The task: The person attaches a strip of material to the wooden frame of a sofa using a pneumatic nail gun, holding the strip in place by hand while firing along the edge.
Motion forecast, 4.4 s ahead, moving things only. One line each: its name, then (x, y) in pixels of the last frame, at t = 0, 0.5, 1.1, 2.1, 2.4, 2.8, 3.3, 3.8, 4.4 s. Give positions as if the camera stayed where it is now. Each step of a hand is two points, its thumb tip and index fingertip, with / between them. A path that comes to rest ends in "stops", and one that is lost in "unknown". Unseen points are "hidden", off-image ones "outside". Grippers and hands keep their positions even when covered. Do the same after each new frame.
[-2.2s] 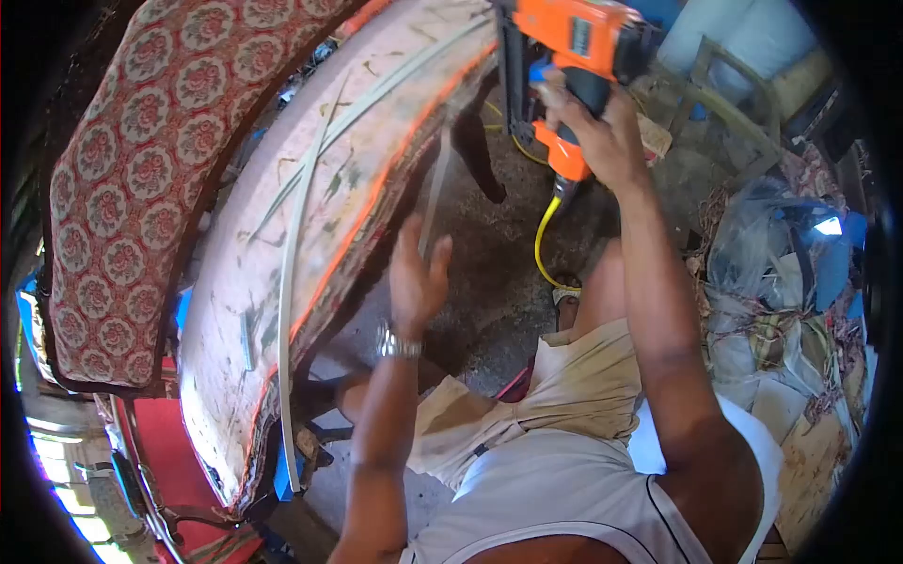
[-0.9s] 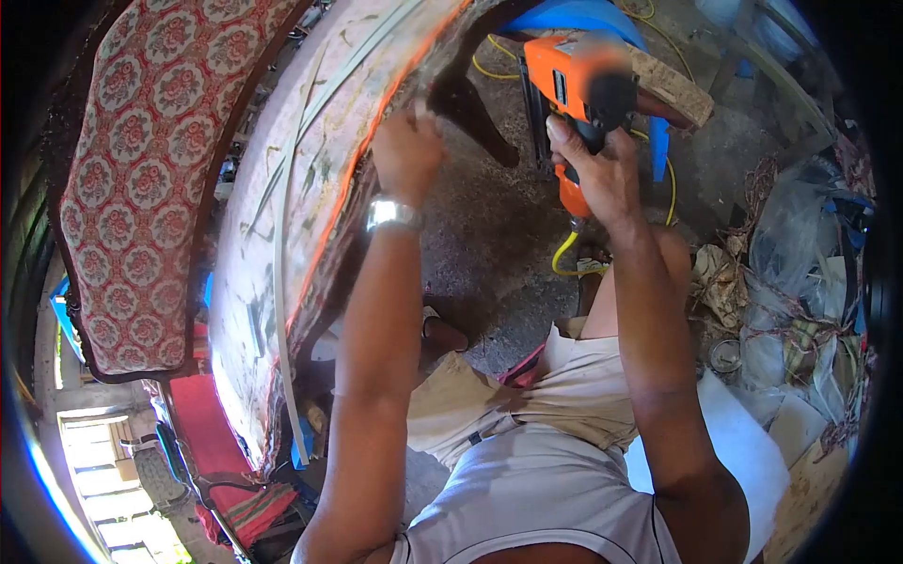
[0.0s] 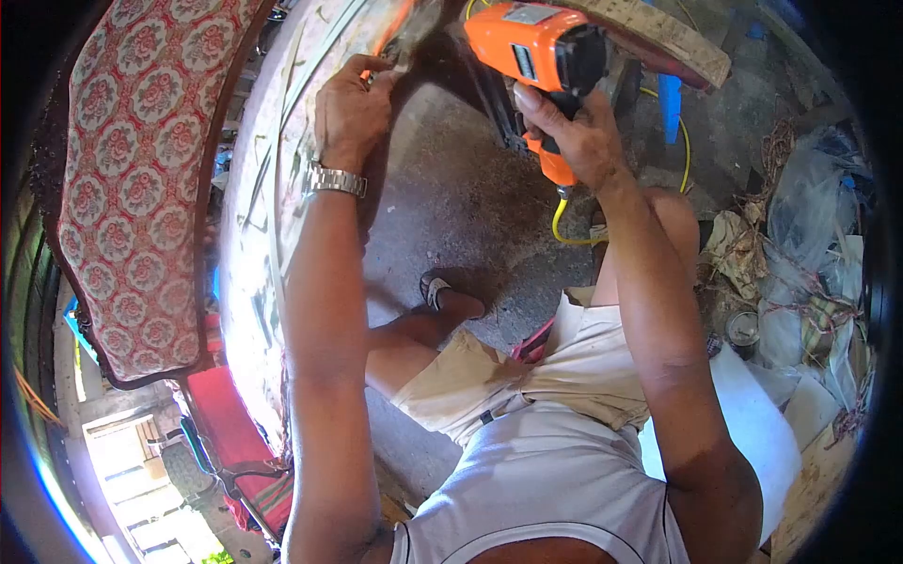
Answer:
orange pneumatic nail gun: (533, 59) (492, 82) (470, 86) (504, 78) (504, 81) (477, 92) (459, 100) stops
thin grey tack strip: (401, 59) (398, 60) (392, 60) (386, 78) (384, 72) (381, 84) stops
left hand: (388, 73)/(381, 69) (388, 75)/(378, 75) (388, 72)/(371, 79) (374, 85)/(370, 87) (369, 87)/(363, 89) (366, 102)/(353, 107) stops
right hand: (517, 97)/(515, 77) (479, 134)/(487, 93) (457, 126)/(467, 90) (481, 103)/(485, 93) (479, 115)/(487, 104) (459, 138)/(469, 110) (445, 146)/(453, 110) stops

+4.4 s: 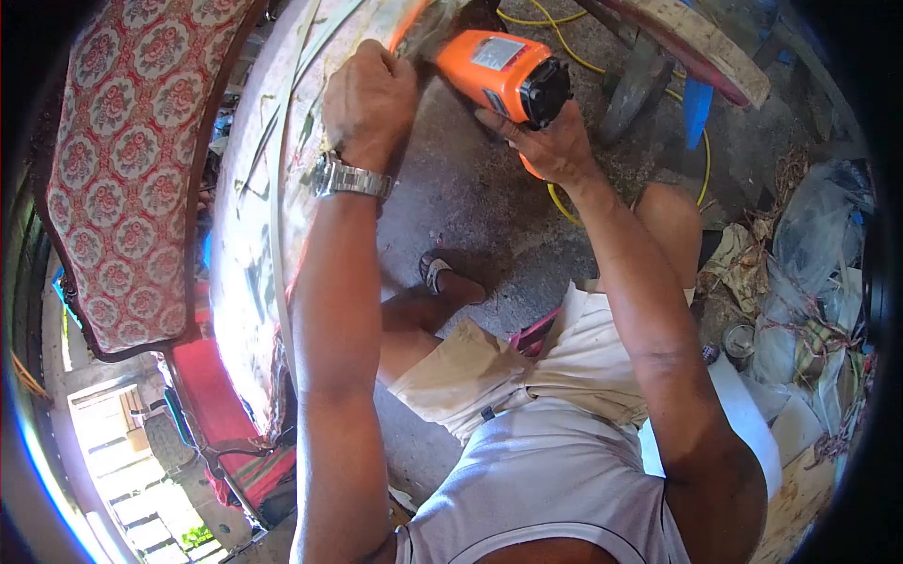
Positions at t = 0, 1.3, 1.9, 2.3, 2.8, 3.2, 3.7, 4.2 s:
orange pneumatic nail gun: (501, 76) (494, 85) (507, 91) (498, 93) (485, 96) (509, 93) (491, 104) (474, 108)
thin grey tack strip: (418, 45) (400, 70) (389, 86) (395, 78) (393, 82) (389, 92) (389, 98) (387, 99)
left hand: (401, 62)/(383, 68) (383, 85)/(371, 95) (378, 90)/(369, 100) (377, 99)/(363, 106) (377, 98)/(363, 108) (377, 108)/(367, 123) (377, 117)/(368, 128) (373, 118)/(364, 127)
right hand: (481, 122)/(491, 85) (479, 136)/(485, 96) (487, 140)/(496, 114) (479, 143)/(488, 104) (473, 144)/(475, 106) (491, 139)/(497, 107) (484, 155)/(483, 118) (468, 156)/(467, 116)

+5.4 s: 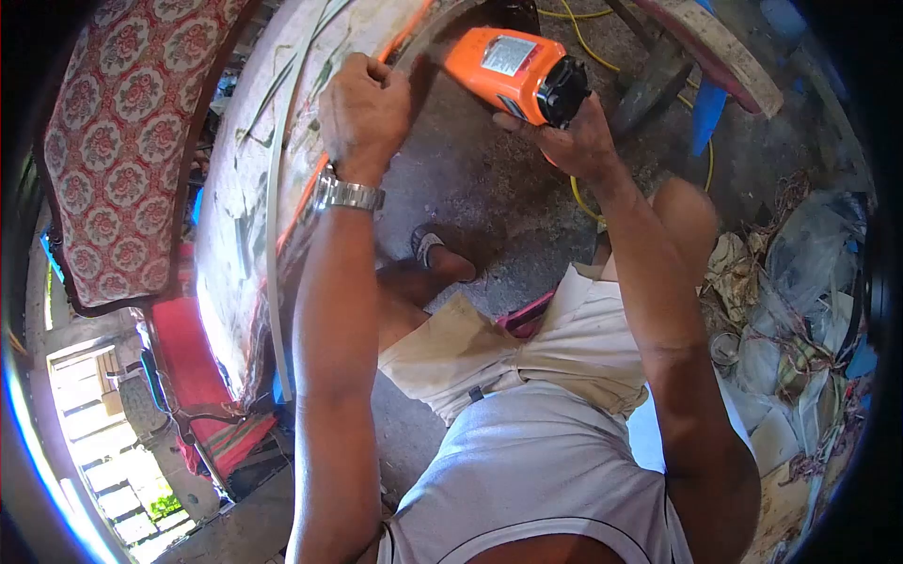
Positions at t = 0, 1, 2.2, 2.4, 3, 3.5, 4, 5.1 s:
orange pneumatic nail gun: (515, 75) (529, 73) (479, 93) (525, 68) (612, 49) (568, 68) (505, 85) (478, 120)
thin grey tack strip: (412, 56) (402, 74) (403, 68) (408, 61) (439, 23) (386, 92) stops
left hand: (393, 74)/(382, 80) (387, 91)/(373, 99) (393, 84)/(373, 95) (401, 83)/(366, 87) (432, 52)/(401, 34) (375, 123)/(346, 111) (376, 105)/(357, 96) (379, 108)/(362, 118)
right hand: (500, 128)/(504, 86) (512, 112)/(515, 89) (476, 141)/(478, 107) (501, 108)/(510, 84) (580, 61)/(581, 56) (537, 90)/(538, 94) (485, 131)/(492, 105) (471, 164)/(471, 135)

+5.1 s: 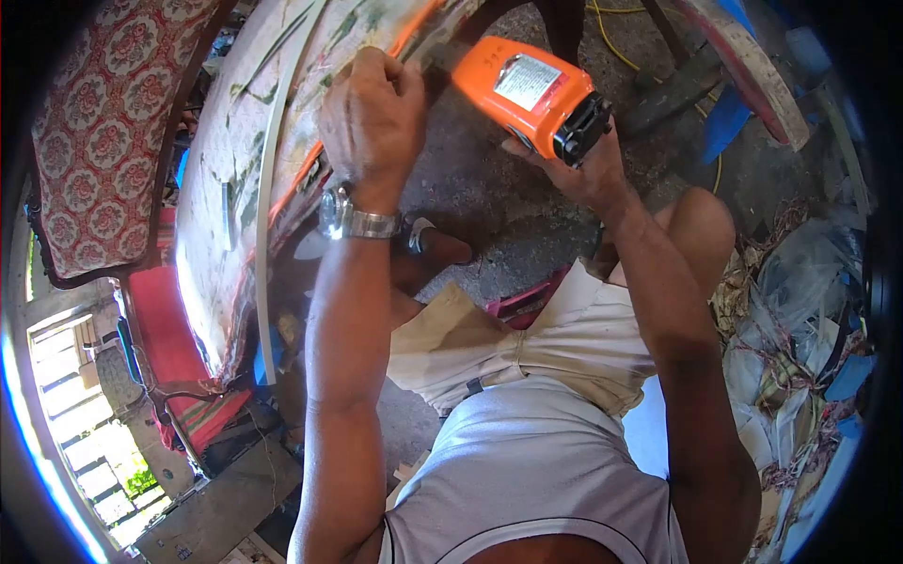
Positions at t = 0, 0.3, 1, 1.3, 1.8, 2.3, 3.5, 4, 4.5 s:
orange pneumatic nail gun: (529, 99) (518, 97) (543, 88) (522, 101) (506, 104) (621, 119) (511, 131) (496, 124) (530, 144)
thin grey tack strip: (426, 48) (426, 51) (423, 59) (424, 59) (424, 56) (418, 88) (409, 82) (405, 79) (396, 94)
left hand: (414, 67)/(392, 77) (412, 69)/(393, 79) (403, 81)/(394, 77) (410, 84)/(401, 72) (415, 84)/(401, 72) (438, 150)/(418, 134) (393, 109)/(391, 86) (389, 108)/(389, 87) (374, 122)/(378, 92)
right hand: (514, 146)/(521, 114) (517, 145)/(520, 117) (527, 134)/(534, 100) (522, 156)/(521, 123) (502, 153)/(507, 120) (581, 149)/(585, 129) (497, 176)/(501, 139) (475, 175)/(482, 134) (499, 202)/(508, 156)

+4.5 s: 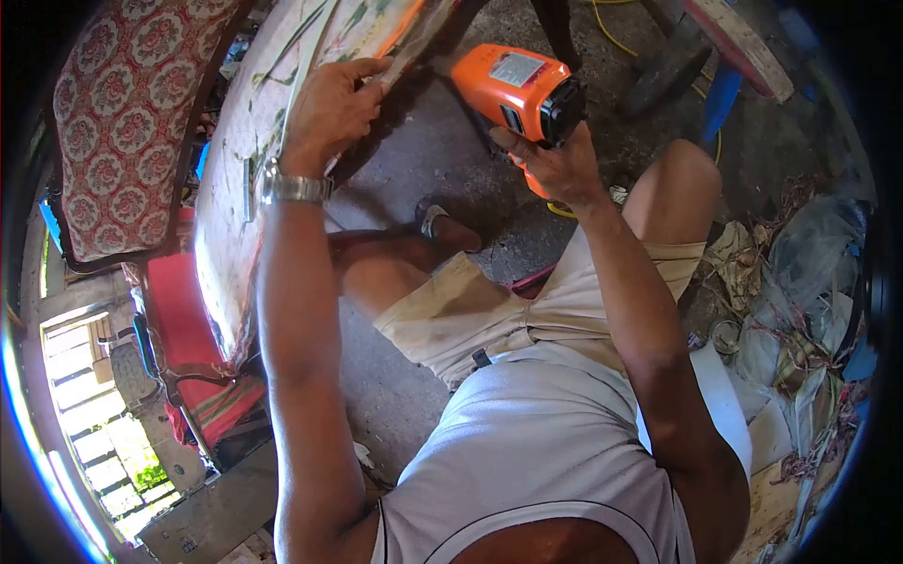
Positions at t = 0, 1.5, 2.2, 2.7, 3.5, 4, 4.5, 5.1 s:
orange pneumatic nail gun: (515, 93) (526, 71) (497, 65) (554, 97) (513, 116) (476, 102) (460, 105) (453, 114)
thin grey tack strip: (401, 63) (422, 22) (413, 37) (374, 93) (383, 72) (385, 75) (380, 77) (372, 88)
left hand: (383, 86)/(386, 63) (419, 52)/(390, 46) (399, 59)/(385, 49) (373, 136)/(358, 126) (371, 99)/(356, 102) (372, 96)/(366, 92) (369, 99)/(357, 102) (359, 109)/(352, 115)
right hand: (491, 142)/(499, 107) (498, 112)/(512, 86) (491, 110)/(493, 78) (534, 127)/(538, 114) (495, 160)/(501, 129) (460, 147)/(463, 122) (442, 153)/(451, 122) (433, 164)/(443, 131)

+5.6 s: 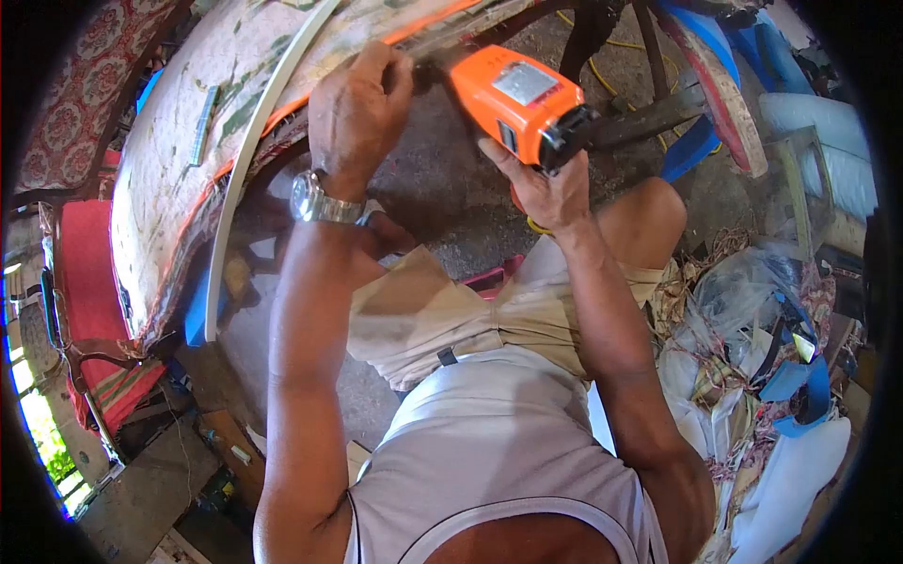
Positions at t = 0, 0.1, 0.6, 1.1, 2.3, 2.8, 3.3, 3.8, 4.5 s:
orange pneumatic nail gun: (518, 106) (533, 117) (512, 114) (490, 112) (500, 131) (471, 123) (472, 127) (477, 144) (445, 141)
thin grey tack strip: (427, 45) (419, 51) (409, 57) (405, 54) (381, 69) (379, 66) (381, 67) (376, 75) (367, 73)
left hand: (409, 62)/(393, 60) (393, 69)/(379, 65) (383, 73)/(370, 80) (384, 75)/(371, 78) (361, 85)/(354, 92) (365, 86)/(355, 95) (366, 84)/(355, 93) (357, 94)/(348, 107) (352, 93)/(345, 111)
right hand: (481, 153)/(499, 120) (486, 161)/(504, 128) (471, 162)/(488, 133) (445, 163)/(463, 136) (457, 182)/(475, 155) (430, 171)/(448, 143) (424, 178)/(440, 156) (430, 193)/(448, 167) (409, 197)/(422, 175)

